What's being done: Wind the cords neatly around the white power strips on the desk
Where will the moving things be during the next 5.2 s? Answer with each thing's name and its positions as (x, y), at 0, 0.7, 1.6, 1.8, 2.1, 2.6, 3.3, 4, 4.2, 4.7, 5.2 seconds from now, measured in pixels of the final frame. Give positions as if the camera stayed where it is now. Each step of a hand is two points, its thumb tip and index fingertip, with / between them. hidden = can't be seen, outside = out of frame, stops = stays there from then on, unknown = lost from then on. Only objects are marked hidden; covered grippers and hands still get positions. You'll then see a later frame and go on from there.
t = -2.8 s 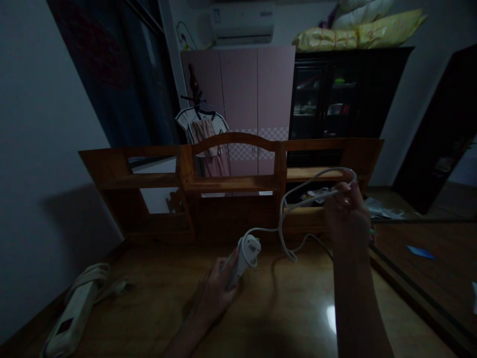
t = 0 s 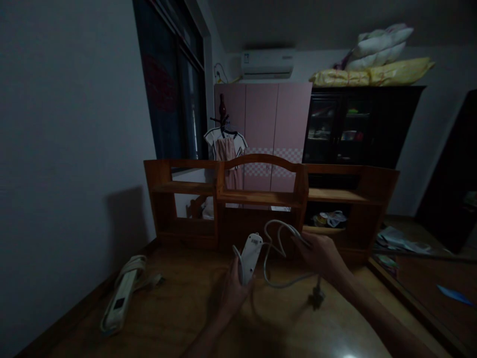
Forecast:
white power strip with grey cord: (248, 263) (249, 263) (267, 271) (281, 301) (282, 304) (286, 278) (297, 271) (287, 272) (294, 271) (298, 271) (276, 254)
left hand: (252, 275)/(239, 256) (252, 274)/(238, 257) (259, 289)/(258, 263) (269, 327)/(273, 285) (271, 335)/(272, 289) (281, 303)/(278, 263) (303, 238)/(316, 257) (308, 253)/(313, 260) (313, 247)/(323, 256) (321, 248)/(325, 252) (289, 219)/(297, 223)
right hand: (296, 239)/(301, 248) (320, 255)/(323, 265) (310, 250)/(305, 245) (285, 237)/(274, 243) (260, 262)/(266, 269) (301, 248)/(294, 247) (319, 237)/(311, 235) (308, 227)/(312, 238) (306, 220)/(307, 233) (310, 217)/(311, 228) (291, 225)/(293, 237)

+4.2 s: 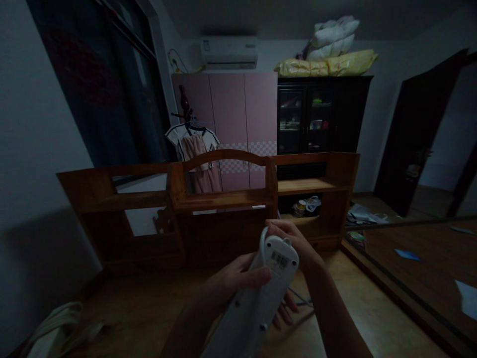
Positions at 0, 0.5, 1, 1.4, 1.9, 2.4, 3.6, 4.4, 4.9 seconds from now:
white power strip with grey cord: (252, 303) (257, 301) (232, 280) (216, 266) (222, 258) (245, 245) (224, 251) (240, 236) (251, 262)
left hand: (271, 269)/(288, 272) (281, 268)/(291, 264) (242, 233)/(259, 231) (229, 225)/(235, 233) (238, 226)/(230, 213) (253, 248)/(245, 218) (233, 223)/(234, 226) (248, 236)/(235, 226) (276, 266)/(272, 252)
right hand: (267, 227)/(271, 241) (271, 222)/(276, 234) (253, 234)/(258, 248) (252, 238)/(257, 248) (266, 237)/(272, 241) (259, 250)/(269, 252) (261, 228)/(266, 238) (260, 238)/(261, 242) (269, 253)/(276, 248)

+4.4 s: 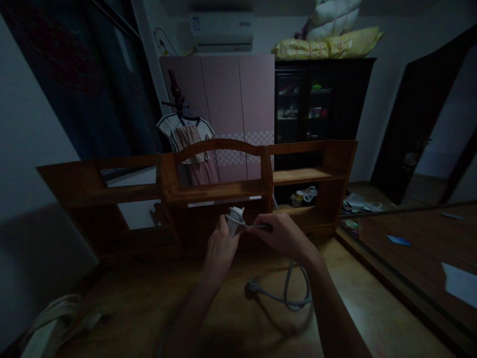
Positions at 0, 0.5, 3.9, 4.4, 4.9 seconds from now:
white power strip with grey cord: (233, 227) (243, 252) (112, 229) (71, 240) hidden
left hand: (242, 227)/(229, 217) (269, 255)/(265, 242) unknown
right hand: (252, 229)/(253, 232) (260, 243)/(269, 238) (284, 238)/(269, 211) (285, 220)/(282, 233) (251, 227)/(246, 214)

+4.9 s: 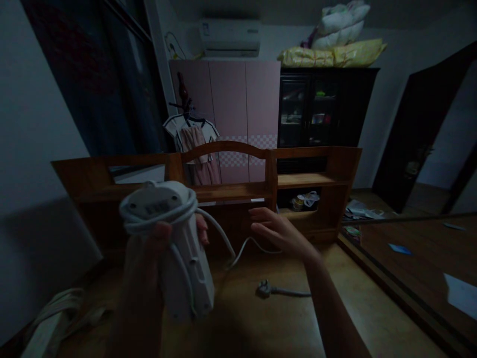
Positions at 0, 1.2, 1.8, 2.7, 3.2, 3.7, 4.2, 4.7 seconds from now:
white power strip with grey cord: hidden (238, 260) (238, 253) (226, 227) (230, 222) (254, 254) (243, 245) (243, 239)
right hand: (258, 228)/(252, 216) (255, 226)/(255, 217) (262, 217)/(260, 220) (265, 222)/(267, 227) (256, 235)/(258, 243) (284, 227)/(283, 228) (286, 246)/(286, 239) (285, 247)/(285, 239)

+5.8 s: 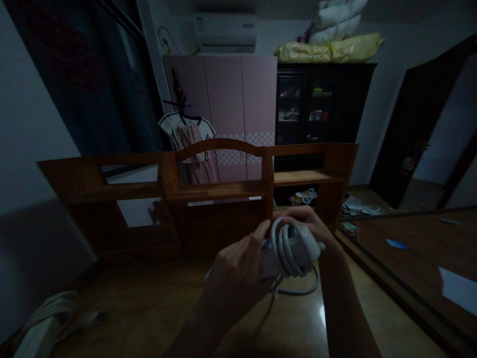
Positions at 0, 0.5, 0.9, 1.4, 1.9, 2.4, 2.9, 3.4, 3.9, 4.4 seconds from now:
white power strip with grey cord: (268, 257) (254, 233) (236, 243) (243, 240) (242, 238) (242, 244) (241, 247) (238, 245) (238, 243) (232, 231)
left hand: (277, 269)/(274, 226) (266, 244)/(256, 213) (250, 225)/(248, 219) (257, 228)/(251, 216) (254, 229)/(247, 211) (258, 228)/(251, 214) (259, 235)/(251, 217) (253, 235)/(248, 219) (251, 231)/(242, 214) (246, 221)/(236, 206)
right hand: (280, 221)/(276, 227) (277, 217)/(273, 228) (268, 217)/(265, 228) (250, 226)/(267, 228) (248, 220)/(265, 232) (257, 220)/(267, 231) (254, 220)/(267, 234) (251, 220)/(266, 236) (250, 220)/(262, 236) (253, 220)/(251, 221)

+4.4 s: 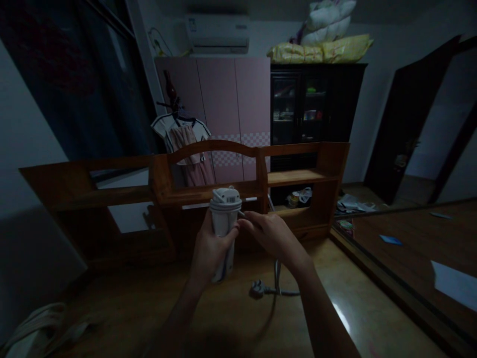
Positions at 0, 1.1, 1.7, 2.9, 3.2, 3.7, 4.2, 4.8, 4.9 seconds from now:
white power strip with grey cord: (224, 234) (242, 234) (288, 295) (226, 223) (212, 232) (210, 232) (226, 236) (236, 244) (236, 244)
left hand: (238, 223)/(228, 208) (240, 247)/(241, 227) (277, 282)/(284, 281) (238, 236)/(223, 209) (227, 224)/(223, 216) (225, 221)/(221, 214) (240, 229)/(235, 217) (251, 232)/(245, 221) (251, 232)/(244, 221)
right hand: (245, 222)/(243, 224) (249, 227)/(251, 233) (275, 209)/(275, 222) (263, 212)/(264, 222) (255, 218)/(259, 223) (256, 215)/(255, 214) (240, 223)/(256, 223) (248, 222)/(266, 230) (248, 222)/(265, 231)

